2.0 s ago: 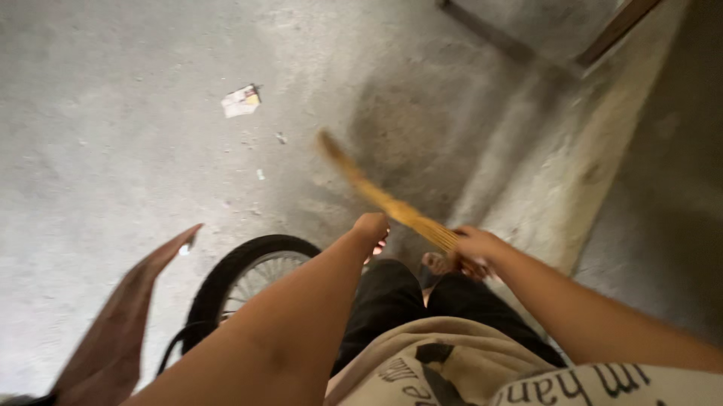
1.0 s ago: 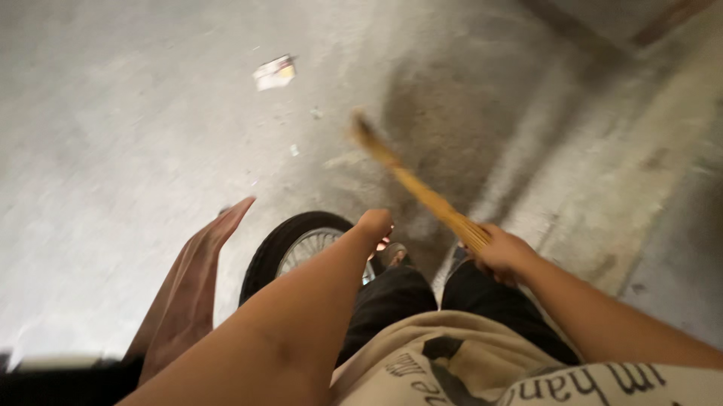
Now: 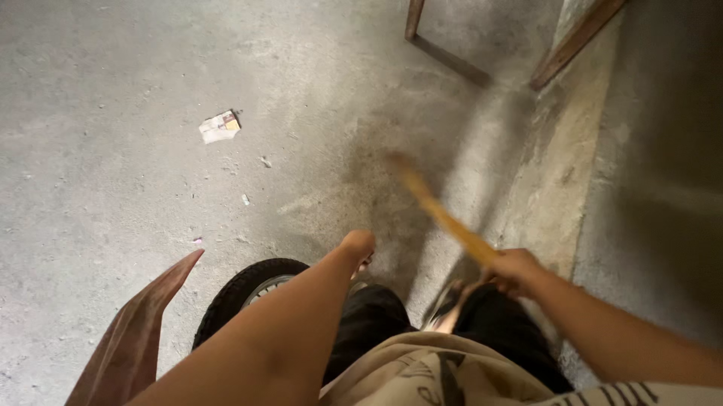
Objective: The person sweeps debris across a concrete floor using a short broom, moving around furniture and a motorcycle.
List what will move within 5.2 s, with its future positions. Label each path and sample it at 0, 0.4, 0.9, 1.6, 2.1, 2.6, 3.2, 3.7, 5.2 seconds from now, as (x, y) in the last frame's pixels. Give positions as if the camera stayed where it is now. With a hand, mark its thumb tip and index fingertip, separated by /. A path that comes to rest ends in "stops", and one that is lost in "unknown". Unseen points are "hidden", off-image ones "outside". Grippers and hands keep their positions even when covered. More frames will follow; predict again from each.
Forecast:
short straw broom: (445, 220) (429, 224) (504, 158) (438, 160) (536, 153) (421, 138) (528, 133) (409, 131) (551, 37)
left hand: (365, 261)/(360, 263) (368, 233)/(370, 241) (424, 194)/(428, 201) (429, 186)/(433, 192) (419, 168)/(422, 178) (397, 158)/(401, 166) (396, 138)/(399, 144) (394, 142)/(400, 145) (444, 115)/(449, 121)
right hand: (485, 276)/(485, 266) (447, 244)/(458, 253) (538, 186)/(542, 196) (507, 161)/(506, 170) (560, 156)/(562, 171) (475, 134)/(469, 138) (539, 133)/(539, 143) (432, 127)/(441, 138) (582, 55)/(584, 61)

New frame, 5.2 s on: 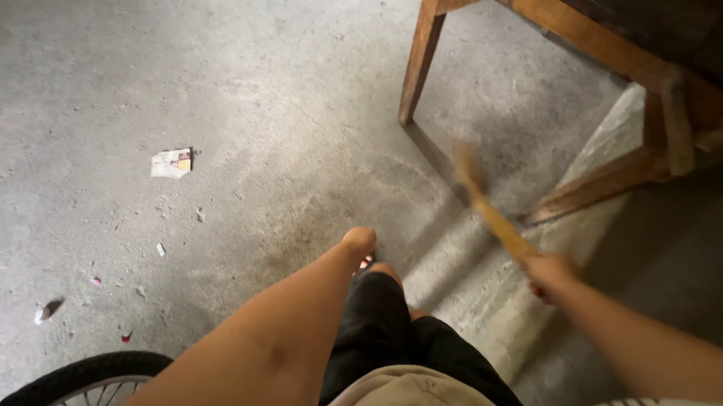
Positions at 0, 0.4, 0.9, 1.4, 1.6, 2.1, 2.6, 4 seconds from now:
short straw broom: (495, 219) (418, 201) (355, 166) (477, 176) (372, 167) (495, 150) (469, 131) (281, 142)
left hand: (374, 245)/(377, 253) (341, 223)/(346, 239) (359, 193)/(361, 211) (346, 193)/(348, 213) (356, 194)/(359, 213) (405, 177)/(414, 188) (369, 180)/(375, 185) (337, 183)/(344, 187)
right hand: (520, 258)/(525, 263) (420, 226)/(427, 238) (413, 201)/(420, 204) (474, 185)/(483, 193) (403, 187)/(413, 197) (521, 191)/(532, 206) (471, 150)/(475, 151) (362, 149)/(357, 125)

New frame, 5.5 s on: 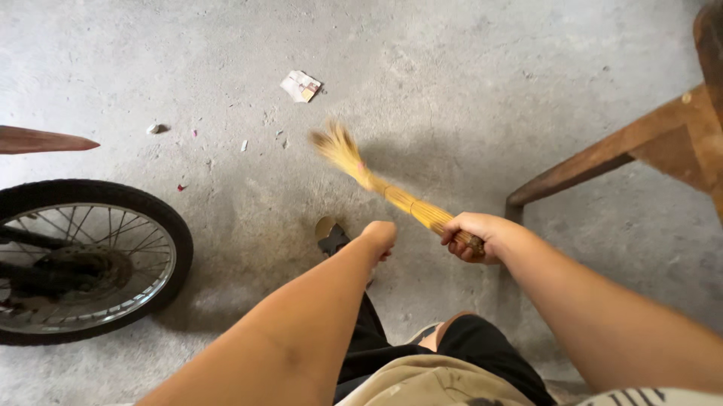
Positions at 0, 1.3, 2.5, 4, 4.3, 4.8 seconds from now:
short straw broom: (391, 194) (352, 163) (318, 154) (436, 233) (539, 184) (333, 259)
left hand: (393, 233)/(397, 240) (304, 215)/(305, 218) (329, 184)/(335, 180) (465, 218)/(455, 212) (466, 221)/(456, 215) (472, 231)/(461, 227)
right hand: (443, 239)/(450, 235) (335, 168)/(339, 166) (294, 107)/(302, 109) (399, 193)/(404, 181) (467, 199)/(469, 212) (309, 231)/(306, 213)

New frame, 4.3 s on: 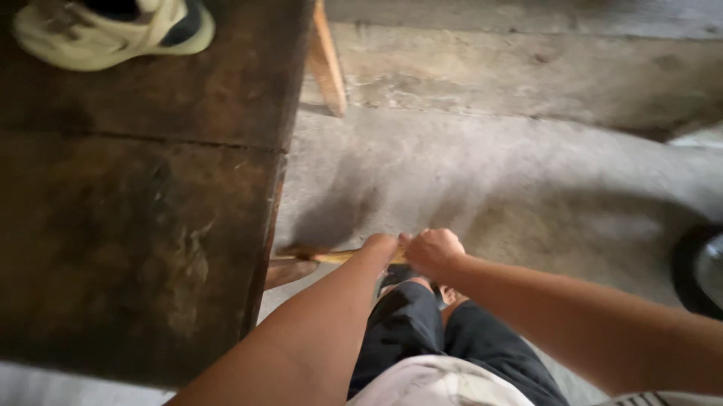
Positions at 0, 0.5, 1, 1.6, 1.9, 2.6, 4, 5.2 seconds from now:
short straw broom: (339, 256) (539, 225) (387, 148) (507, 150) (547, 150) (510, 113) (685, 316) (637, 365)
left hand: (393, 243)/(399, 251) (393, 230)/(399, 237) (412, 192)/(418, 196) (403, 125)/(404, 137) (420, 134)/(418, 145) (413, 134)/(407, 145) (584, 178)/(574, 190) (481, 284)/(480, 296)
right hand: (415, 253)/(410, 241) (568, 257)/(570, 279) (443, 197)/(457, 200) (544, 194)/(545, 215) (554, 173)/(550, 183) (559, 140)/(572, 152) outside/(716, 375) outside

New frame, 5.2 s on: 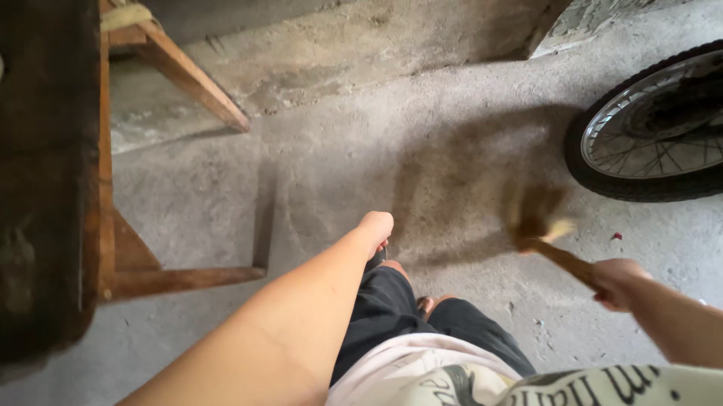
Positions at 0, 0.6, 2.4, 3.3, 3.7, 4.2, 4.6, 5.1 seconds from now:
short straw broom: (547, 246) (366, 268) (474, 119) (555, 54) (576, 166) (643, 147) (507, 129) (683, 244)
left hand: (386, 223)/(388, 234) (423, 266)/(427, 277) (374, 137)/(370, 151) (457, 77)/(453, 89) (488, 81)/(480, 91) (521, 90)/(509, 99) (536, 133)/(516, 142) (558, 181)/(539, 187)
right hand: (590, 274)/(594, 289) (442, 298)/(432, 287) (490, 157)/(493, 157) (591, 80)/(591, 87) (606, 209)/(600, 214) (625, 152)/(600, 165) (512, 151)/(506, 158) (625, 265)/(624, 273)

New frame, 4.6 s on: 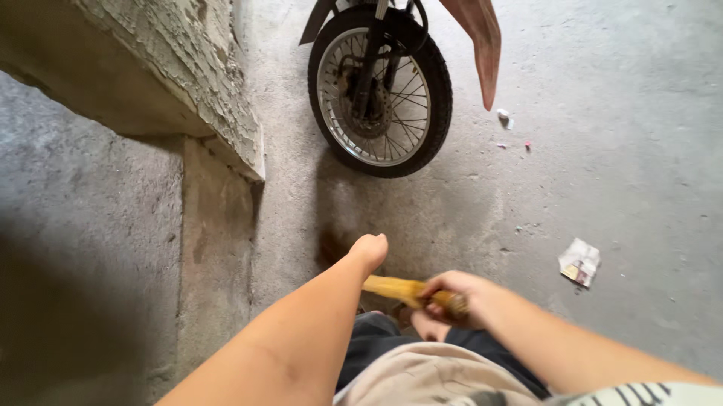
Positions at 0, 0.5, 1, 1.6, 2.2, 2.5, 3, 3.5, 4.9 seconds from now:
short straw broom: (393, 289) (515, 168) (502, 244) (553, 212) (449, 284) (486, 134) (485, 329) (526, 131) outside
left hand: (379, 238)/(377, 250) (421, 221)/(419, 233) (444, 220)/(442, 226) (465, 189)/(459, 195) (444, 165)/(438, 168) (457, 166)/(450, 169) (470, 186)/(462, 188) (478, 193)/(471, 196) (473, 316)/(467, 313)
right hand: (421, 292)/(426, 298) (530, 214)/(537, 217) (542, 257)/(540, 267) (534, 294)/(534, 297) (445, 285)/(431, 281) (467, 181)/(451, 190) (474, 334)/(457, 328) (509, 184)/(493, 194) outside

